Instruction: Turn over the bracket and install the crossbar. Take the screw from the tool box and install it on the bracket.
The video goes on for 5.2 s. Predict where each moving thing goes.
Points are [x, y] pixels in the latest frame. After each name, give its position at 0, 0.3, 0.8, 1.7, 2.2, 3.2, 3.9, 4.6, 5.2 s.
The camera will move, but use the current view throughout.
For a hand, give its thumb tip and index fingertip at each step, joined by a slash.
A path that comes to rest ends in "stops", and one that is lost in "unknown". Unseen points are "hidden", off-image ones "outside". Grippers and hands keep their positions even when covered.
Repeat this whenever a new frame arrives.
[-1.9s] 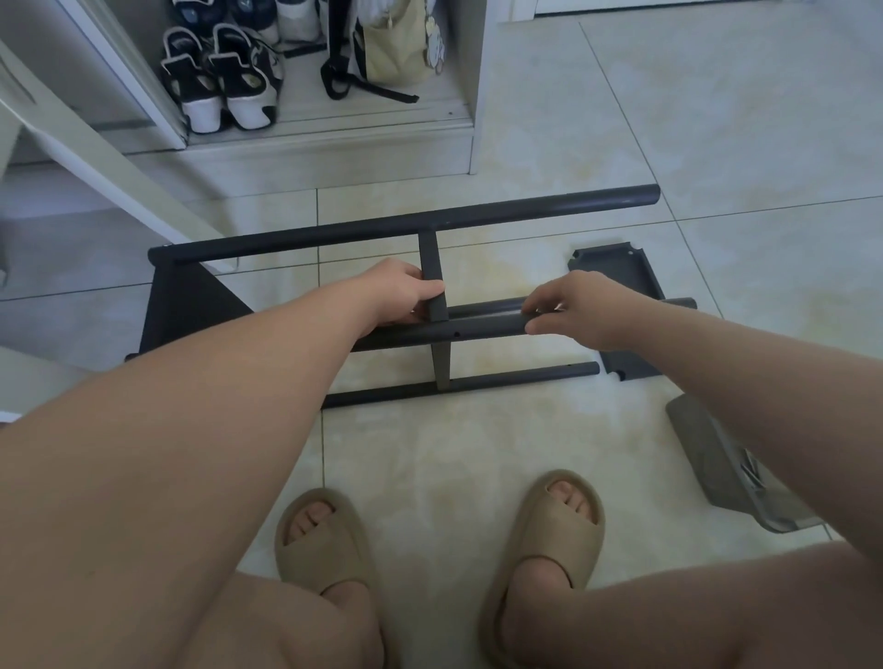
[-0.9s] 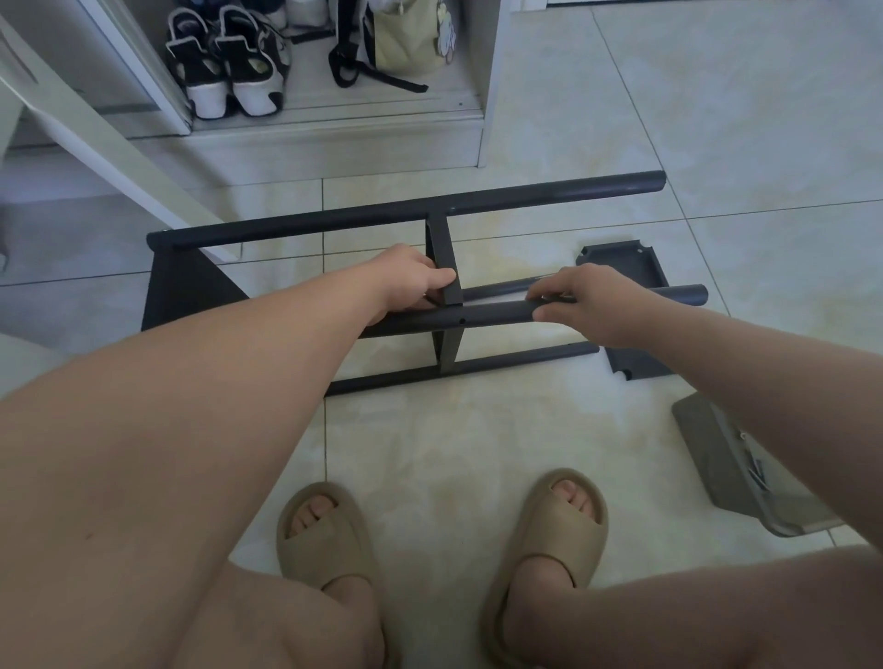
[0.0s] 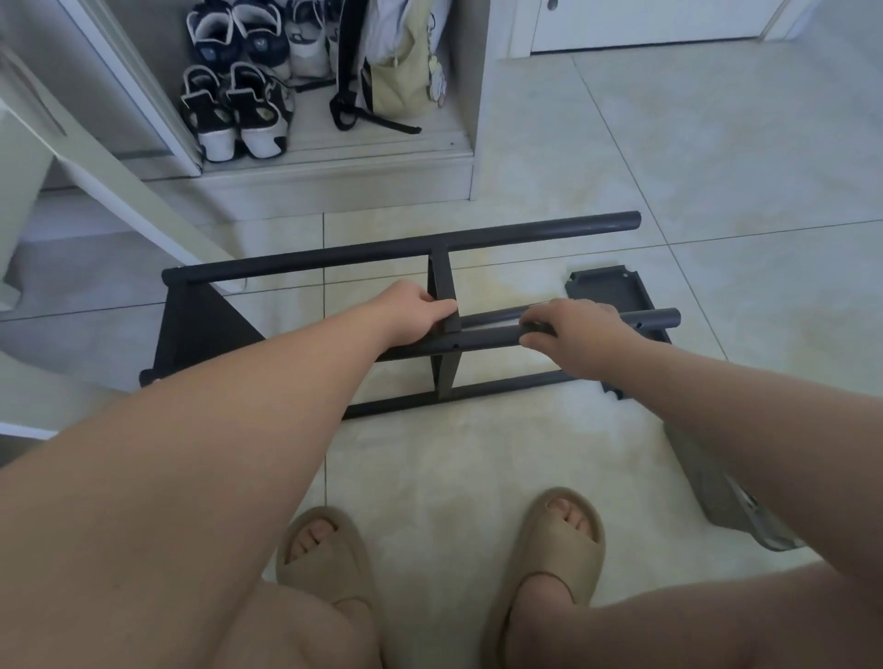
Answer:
translucent plastic tool box: [731, 494] [731, 494] [731, 494] [753, 469] [744, 470] [724, 486] stops
small silver screw: hidden hidden hidden hidden hidden [697, 366] [453, 357] [456, 345] hidden
left hand: [455, 302]/[442, 327] [473, 311]/[444, 276] [648, 413]/[633, 395] [678, 432]/[680, 424] [680, 441]/[670, 448] [581, 422]/[553, 429] [397, 303]/[397, 322] [451, 308]/[441, 337] [451, 307]/[442, 337]
right hand: [522, 329]/[518, 324] [590, 349]/[587, 299] [772, 435]/[760, 404] [736, 478]/[729, 450] [695, 502]/[701, 494] [704, 379]/[713, 376] [456, 367]/[453, 361] [459, 357]/[467, 358] [458, 348]/[465, 354]

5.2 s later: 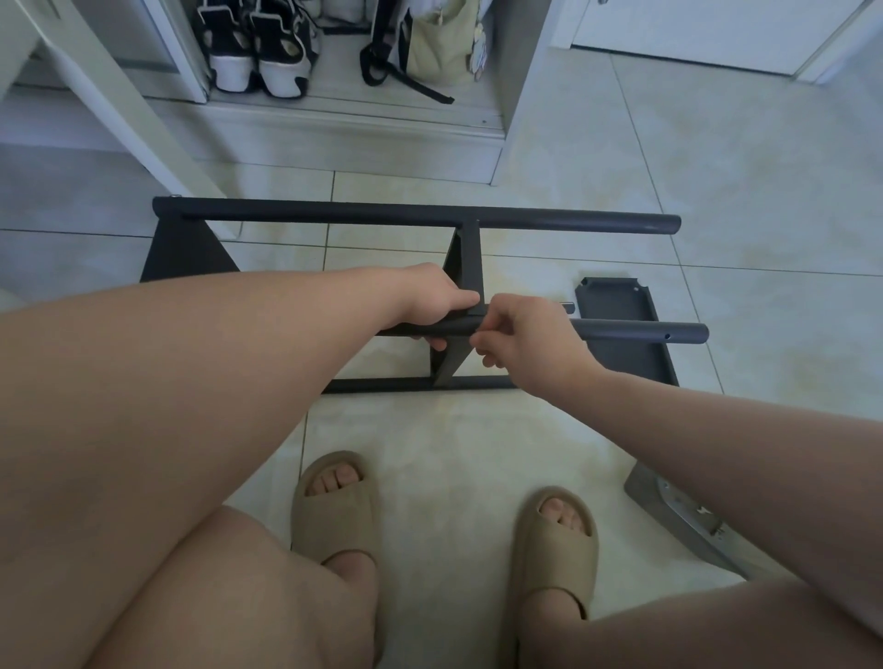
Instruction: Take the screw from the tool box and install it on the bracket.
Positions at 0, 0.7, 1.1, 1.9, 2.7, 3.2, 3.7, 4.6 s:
left hand: [477, 292]/[460, 323] [478, 294]/[463, 324] [477, 294]/[461, 326] [476, 293]/[458, 325] [482, 295]/[465, 326] [478, 292]/[465, 327] [565, 283]/[552, 269] [654, 492]/[672, 477]
right hand: [480, 337]/[488, 345] [478, 335]/[489, 343] [477, 332]/[485, 341] [475, 326]/[490, 310] [476, 329]/[498, 323] [482, 326]/[493, 324] [623, 399]/[616, 345] [695, 488]/[687, 474]

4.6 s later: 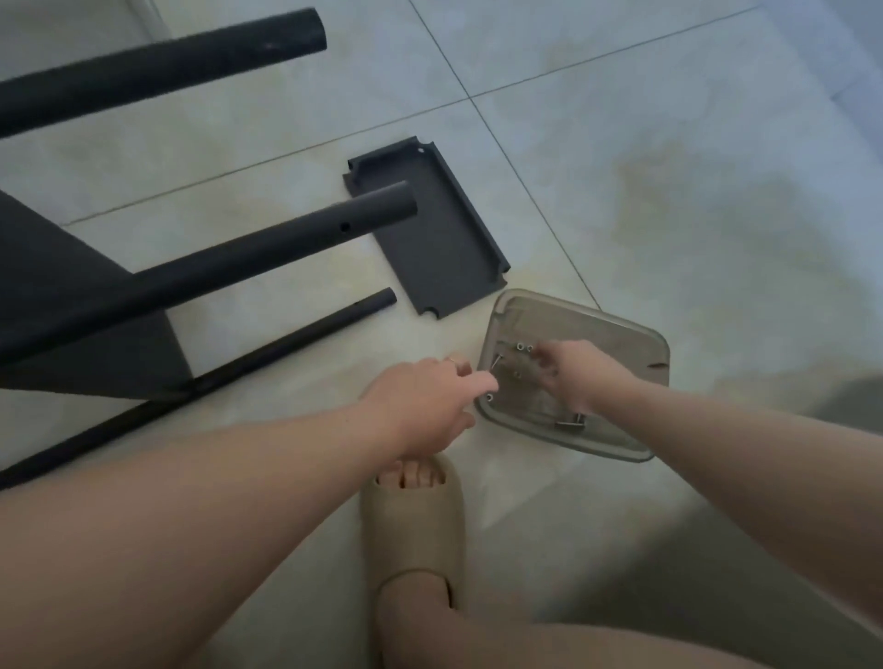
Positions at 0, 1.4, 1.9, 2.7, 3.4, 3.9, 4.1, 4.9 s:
black metal shelf rack: [90, 297] [90, 297] [90, 297] [74, 276] [115, 277] [170, 280] [176, 282] [287, 241]
small silver nut: hidden [499, 295] outside hidden hidden hidden hidden hidden
left hand: [475, 412]/[494, 381] [365, 374]/[343, 393] outside outside outside [38, 292]/[68, 350] [49, 300]/[78, 354] [217, 240]/[222, 283]
right hand: [538, 371]/[532, 354] [515, 321]/[509, 319] outside outside/[20, 280] outside/[74, 359] [41, 387]/[74, 226] [22, 400]/[160, 296] [224, 313]/[357, 304]

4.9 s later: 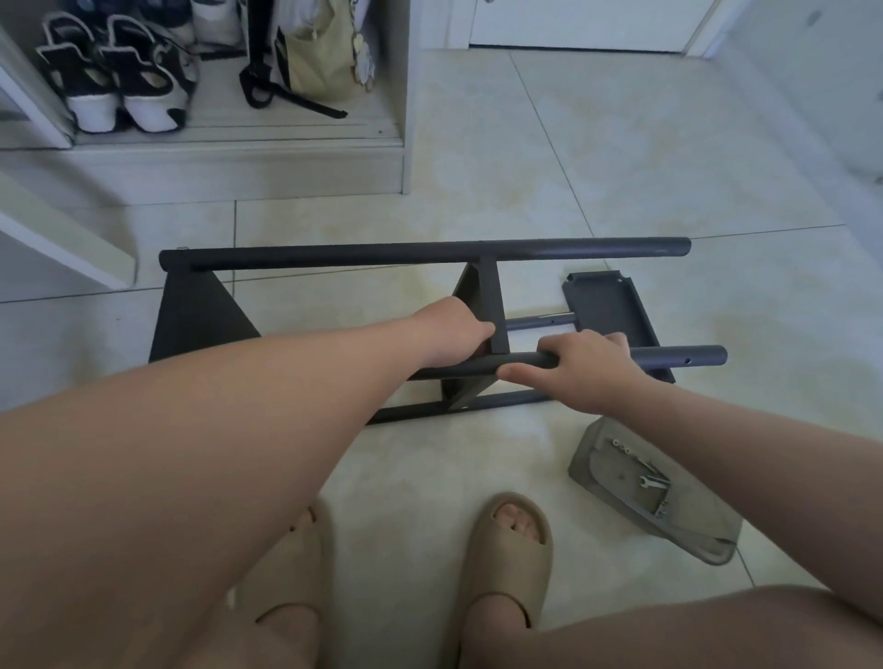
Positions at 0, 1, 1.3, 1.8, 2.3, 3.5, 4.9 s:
black metal shelf rack: [484, 324] [373, 340] stops
left hand: [487, 323]/[467, 344] [354, 370]/[326, 372] [347, 370]/[354, 375] [334, 364]/[363, 353] [359, 361]/[366, 362] [365, 374]/[373, 384] [364, 374]/[367, 388]
right hand: [499, 365]/[553, 378] [356, 391]/[365, 277] [356, 389]/[355, 280] stops

